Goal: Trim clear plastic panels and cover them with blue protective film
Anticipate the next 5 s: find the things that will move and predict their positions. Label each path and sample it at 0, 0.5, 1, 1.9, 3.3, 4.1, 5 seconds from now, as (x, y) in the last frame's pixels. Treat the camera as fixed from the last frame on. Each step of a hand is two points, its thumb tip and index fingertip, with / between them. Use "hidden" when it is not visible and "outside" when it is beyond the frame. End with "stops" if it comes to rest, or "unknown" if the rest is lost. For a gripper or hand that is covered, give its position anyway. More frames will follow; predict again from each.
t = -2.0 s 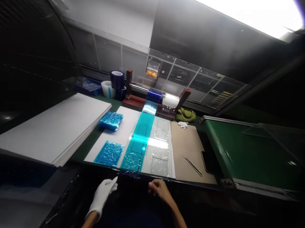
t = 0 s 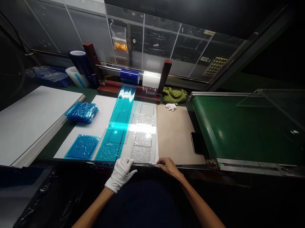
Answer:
slim metal utility knife: (160, 164) (157, 164) (156, 166) (152, 153) (157, 141) (163, 139) (150, 144)
clear plastic panel: (141, 155) (142, 153) (102, 119) (114, 132) (117, 133) stops
clear plastic panel: (143, 138) (143, 138) (143, 138) (143, 138) (143, 138) (110, 106) (124, 118)
left hand: (134, 169)/(132, 162) (131, 158)/(134, 158) (113, 127)/(112, 127) (116, 120)/(115, 116) (141, 145)/(137, 140) (124, 109)/(122, 110) (108, 101)/(105, 99)
right hand: (159, 166)/(157, 165) (159, 166)/(158, 165) (159, 168)/(159, 167) (156, 156)/(156, 156) (159, 145)/(157, 145) (164, 144)/(163, 146) (153, 150)/(153, 149)

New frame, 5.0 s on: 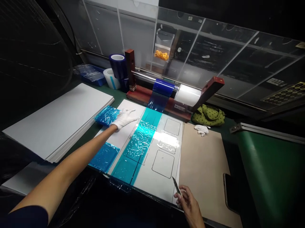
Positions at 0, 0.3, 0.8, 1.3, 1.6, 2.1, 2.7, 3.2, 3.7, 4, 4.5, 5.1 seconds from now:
slim metal utility knife: (178, 189) (146, 166) (131, 157) (162, 173) (155, 176) (156, 171) (141, 137) (156, 146) (150, 163) (150, 165) (155, 172) (178, 174)
clear plastic panel: (126, 170) (126, 170) (126, 170) (124, 174) (107, 162) (103, 156) hidden hidden hidden hidden hidden hidden
clear plastic panel: (137, 146) (137, 146) (137, 146) (137, 146) (137, 146) (137, 146) (137, 146) (137, 146) (137, 146) (134, 150) (98, 157) (99, 158)
left hand: (137, 116)/(134, 111) (109, 165)/(103, 177) (111, 178)/(114, 179) (108, 185)/(112, 183) (87, 169)/(92, 166) (86, 159)/(86, 156) (132, 148)/(130, 142) (129, 148)/(127, 143) (128, 166)/(131, 164) (130, 154)/(132, 158) (93, 169)/(96, 166) (90, 173)/(89, 182)
right hand: (178, 193)/(176, 187) (149, 170)/(141, 162) (129, 159)/(123, 155) (164, 181)/(155, 171) (154, 186)/(148, 174) (155, 181)/(148, 170) (141, 138)/(134, 134) (158, 147)/(151, 144) (152, 169)/(146, 161) (149, 172)/(145, 161) (152, 181)/(152, 169) (175, 183)/(175, 176)

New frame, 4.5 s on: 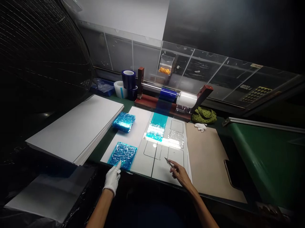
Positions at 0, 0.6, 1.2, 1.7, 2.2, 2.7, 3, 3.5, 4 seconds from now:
slim metal utility knife: (171, 165) (189, 165) (201, 168) (201, 168) (201, 168) (201, 168) hidden hidden hidden
thin stack of blue-filmed panels: (122, 156) (122, 156) (122, 157) (111, 167) (131, 159) (125, 124) (125, 117) hidden hidden
thick stack of blue-filmed panels: (124, 122) (124, 122) (124, 122) (124, 122) (124, 122) (124, 122) (124, 122) (126, 121) (118, 135)
left hand: (123, 163)/(121, 164) (120, 167)/(118, 176) (114, 188)/(116, 195) (107, 173)/(110, 164) (123, 163)/(126, 160) (121, 124)/(117, 123) (121, 112)/(118, 113) (124, 112)/(125, 113) (119, 140)/(115, 133)
right hand: (172, 168)/(168, 161) (189, 169)/(187, 165) (123, 158)/(128, 147) (115, 169)/(114, 166) (142, 167)/(142, 153) (132, 125)/(134, 126) (131, 117)/(134, 118) (124, 117)/(125, 120) (120, 139)/(125, 123)

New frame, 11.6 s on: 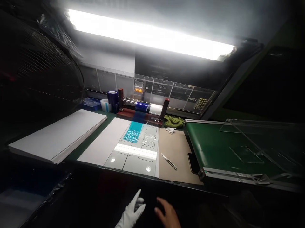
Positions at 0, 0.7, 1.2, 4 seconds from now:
slim metal utility knife: (168, 161) (166, 152) (159, 146) (170, 153)
clear molded panel pair with sprue: (247, 154) hidden hidden (172, 97)
left hand: (143, 204)/(140, 191) (137, 155)/(137, 150) (149, 146)/(150, 136) unknown

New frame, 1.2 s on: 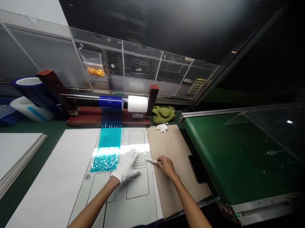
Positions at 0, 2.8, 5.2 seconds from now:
slim metal utility knife: (154, 162) (171, 170) (171, 170)

